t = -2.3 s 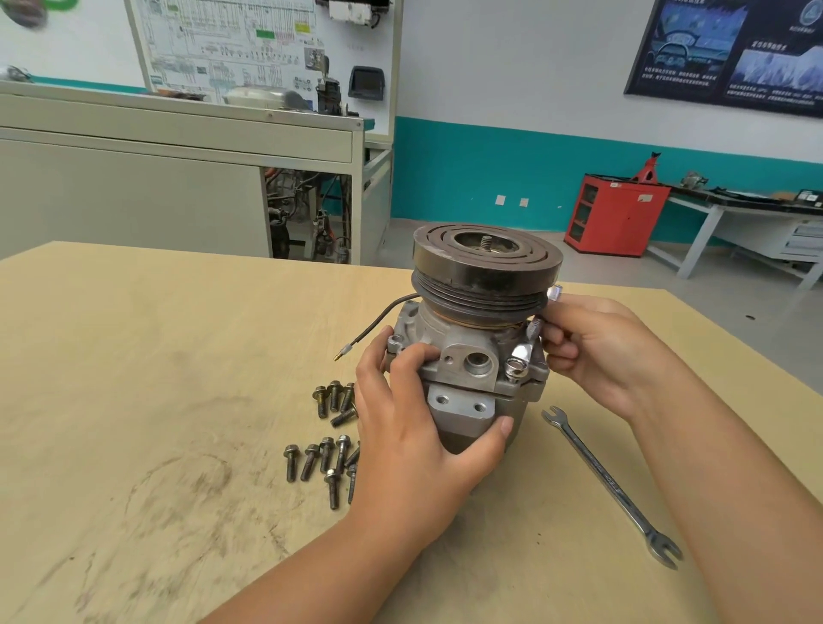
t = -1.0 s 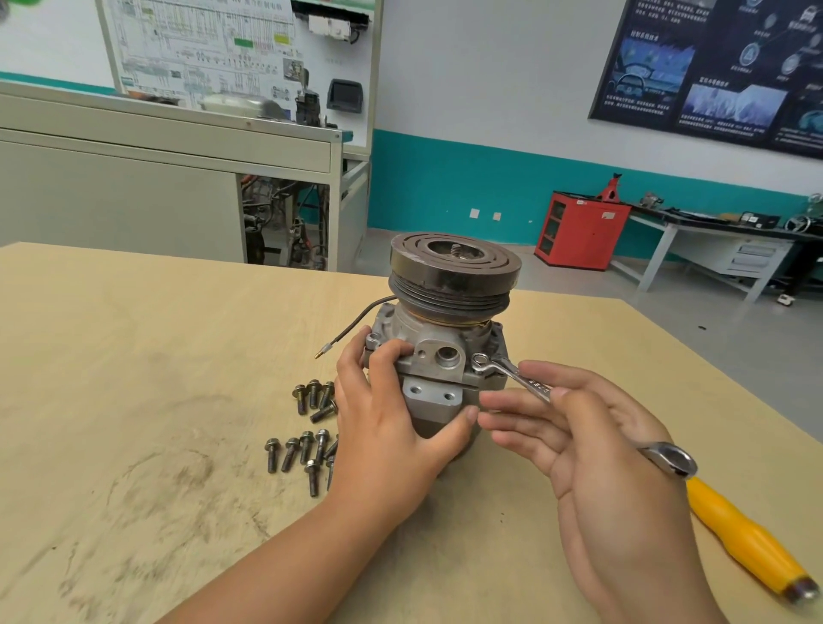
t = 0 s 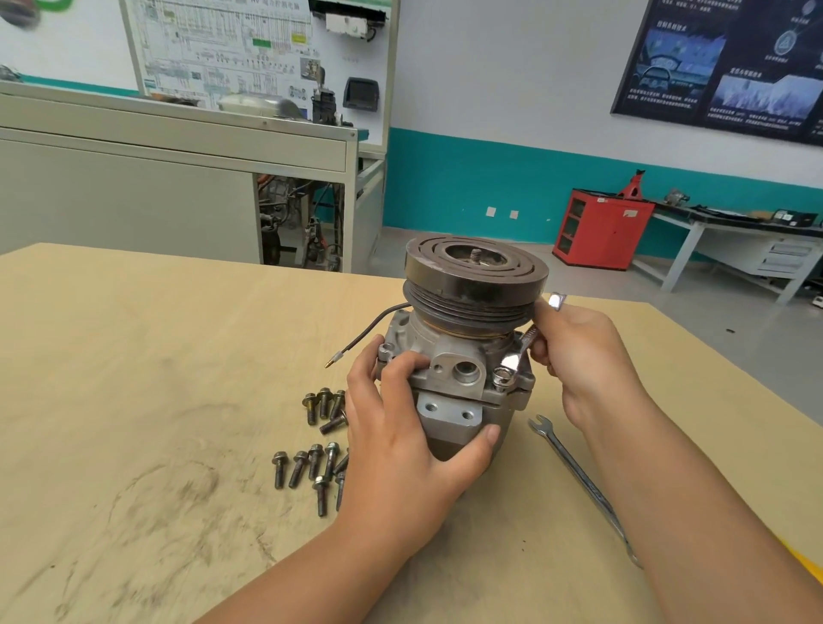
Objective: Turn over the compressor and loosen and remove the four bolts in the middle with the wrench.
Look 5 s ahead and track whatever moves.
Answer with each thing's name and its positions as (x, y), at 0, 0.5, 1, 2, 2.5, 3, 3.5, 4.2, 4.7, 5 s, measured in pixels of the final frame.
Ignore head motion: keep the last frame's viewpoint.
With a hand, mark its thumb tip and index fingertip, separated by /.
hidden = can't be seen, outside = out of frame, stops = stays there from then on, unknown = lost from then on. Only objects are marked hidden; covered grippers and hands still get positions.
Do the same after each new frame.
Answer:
offset ring wrench: (531, 335) (600, 349) (610, 440) (524, 335) (621, 352) (631, 432) (630, 427) (576, 362) (536, 326) (616, 337)
right hand: (528, 289)/(532, 332) (594, 334)/(581, 335) (578, 405)/(552, 408) (513, 305)/(515, 328) (599, 326)/(617, 342) (608, 408)/(594, 393) (607, 407)/(597, 390) (574, 354)/(600, 368) (532, 298)/(530, 312) (611, 321)/(616, 341)

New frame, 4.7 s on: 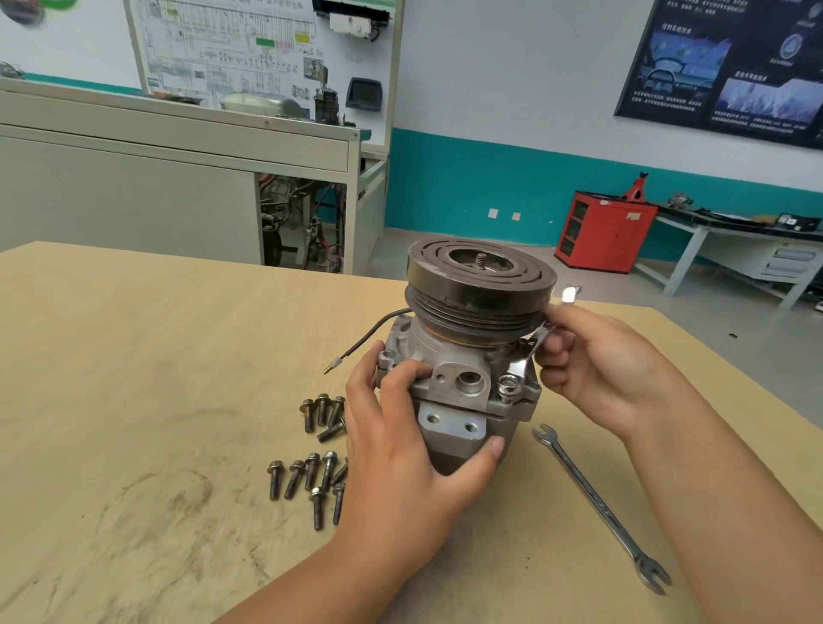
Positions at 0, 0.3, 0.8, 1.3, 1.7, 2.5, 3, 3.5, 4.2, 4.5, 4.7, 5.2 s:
offset ring wrench: (543, 335) (629, 351) (607, 486) (563, 358) (634, 461) (652, 501) stops
open-end wrench: (597, 502) (597, 502) (597, 502) (597, 502) (597, 502) (591, 485) (628, 419) (634, 246) (609, 278) (601, 282) (602, 280) (598, 276)
left hand: (510, 461)/(450, 378) (510, 459)/(449, 375) (509, 458)/(446, 375) (508, 455)/(445, 373) (507, 458)/(445, 373) (510, 459)/(454, 377) (516, 448)/(452, 363) (567, 255)/(550, 265) (590, 309)/(575, 257) (586, 301)/(557, 280) (569, 298)/(520, 306) (534, 362)/(523, 369)
right hand: (536, 304)/(535, 319) (622, 332)/(627, 353) (550, 439)/(567, 466) (553, 345)/(554, 355) (600, 411)/(623, 450) (606, 481)/(608, 494) (611, 432)/(601, 433) (561, 238)/(594, 207) (565, 269)/(565, 239) (573, 275)/(566, 246) (575, 273)/(560, 241) (545, 274)/(555, 259)

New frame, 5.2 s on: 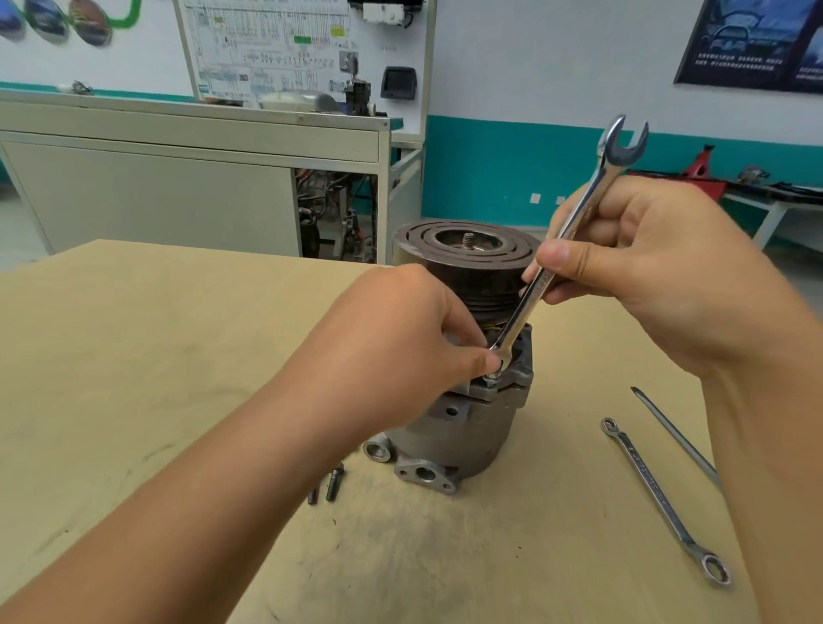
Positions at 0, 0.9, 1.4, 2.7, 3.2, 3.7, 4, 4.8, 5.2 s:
open-end wrench: (562, 247) (524, 233) (502, 242) (521, 232) (530, 240) (533, 247) (507, 249) (722, 237) (704, 268)
left hand: (516, 343)/(507, 351) (524, 271)/(499, 245) (532, 286)/(503, 286) (564, 275)/(535, 255) (570, 282)/(532, 276) (559, 277)/(537, 269) (561, 287)/(535, 268) (492, 388)/(521, 370) (495, 384)/(512, 371)
right hand: (529, 252)/(537, 234) (495, 168)/(499, 177) (477, 184)/(474, 184) (513, 148)/(491, 152) (516, 142)/(486, 172) (510, 147)/(492, 183) (490, 177)/(477, 208) (763, 119)/(712, 169) (734, 156)/(692, 209)

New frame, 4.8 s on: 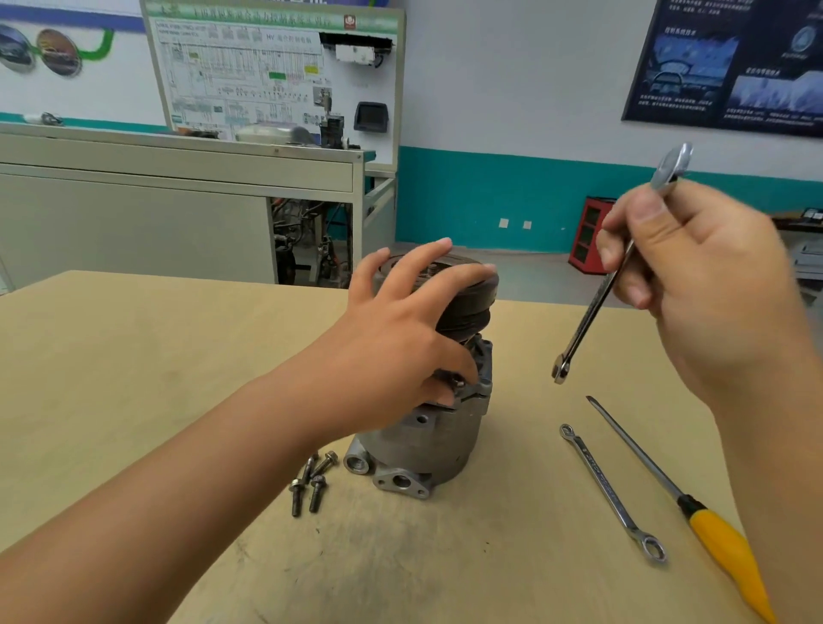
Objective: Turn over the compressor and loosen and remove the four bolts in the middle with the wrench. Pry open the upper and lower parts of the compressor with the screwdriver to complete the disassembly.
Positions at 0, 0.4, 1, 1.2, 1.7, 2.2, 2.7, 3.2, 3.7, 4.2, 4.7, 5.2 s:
open-end wrench: (616, 270) (617, 294) (610, 332) (578, 348) (559, 373) (590, 433) (556, 470) (556, 481) (569, 497) stops
yellow-handled screwdriver: (692, 508) (692, 508) (692, 508) (692, 508) (692, 508) (692, 508) (692, 508) (692, 508) (692, 508) (711, 525) (737, 561) (743, 535)
steel flange bolt: (458, 385) (461, 384) (394, 354) (309, 391) (278, 469) (284, 467) (273, 472) (271, 475) (273, 476) (268, 476) (264, 475) (260, 475)
left hand: (456, 398)/(480, 381) (458, 394)/(472, 382) (406, 361)/(410, 348) (322, 406)/(338, 389) (295, 455)/(303, 444) (294, 452)/(290, 462) (276, 456)/(282, 469) (274, 453)/(278, 471) (276, 454)/(280, 470) (291, 448)/(298, 456) (378, 386)/(370, 363) (465, 325)/(407, 232)
right hand: (636, 185)/(605, 219) (621, 209)/(593, 249) (616, 261)/(576, 289) (578, 272)/(557, 305) (557, 307)/(542, 329) (576, 421)/(584, 425) (541, 480)/(522, 460) (528, 488)/(521, 465) (567, 475)/(559, 451) (689, 497)/(719, 531) (697, 539)/(685, 508) (711, 528)/(691, 506)

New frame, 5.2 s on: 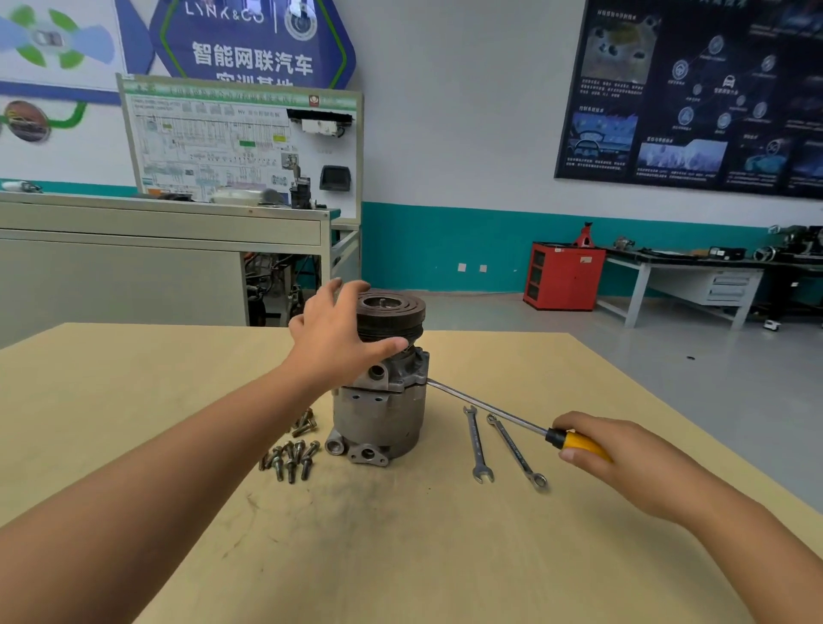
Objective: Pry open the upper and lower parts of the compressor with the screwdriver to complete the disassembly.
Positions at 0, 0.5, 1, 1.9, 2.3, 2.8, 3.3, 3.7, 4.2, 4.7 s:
left hand: (405, 336)/(366, 279) (428, 330)/(387, 269) (424, 325)/(383, 274) (423, 319)/(383, 278) (424, 321)/(378, 277) (389, 315)/(348, 255) (366, 351)/(371, 333) (363, 350)/(372, 328) (370, 346)/(378, 324) (373, 336)/(385, 316)
right hand: (556, 447)/(547, 438) (544, 457)/(566, 461) (541, 435)/(561, 438) (552, 452)/(573, 452) (395, 360)/(413, 324) (379, 348)/(391, 332) (383, 356)/(390, 338) (380, 356)/(386, 328) (386, 351)/(391, 324) (399, 341)/(398, 321)

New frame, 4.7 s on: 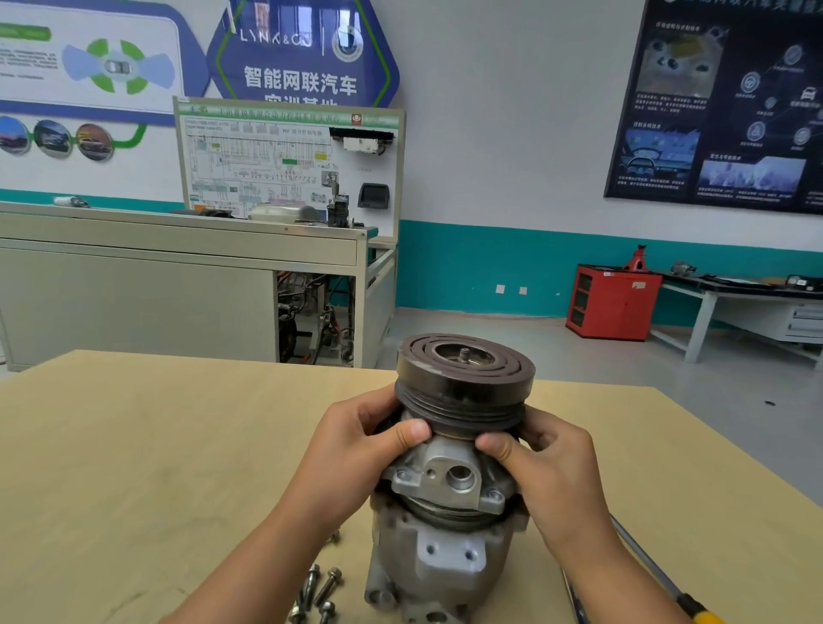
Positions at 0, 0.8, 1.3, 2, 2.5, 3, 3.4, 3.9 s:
compressor upper half with pulley: (459, 422) (466, 425) (505, 400) outside outside outside (542, 581) (519, 539)
compressor lower housing: (444, 566) (445, 565) (471, 596) stops
left hand: (428, 429)/(445, 396) (434, 430)/(451, 396) (463, 397)/(477, 330) outside/(557, 510) unknown
right hand: (470, 444)/(470, 411) (469, 444)/(481, 406) (538, 439)/(534, 366) outside/(618, 583) outside/(641, 615) outside/(619, 623) (548, 595)/(555, 561) (531, 554)/(542, 513)

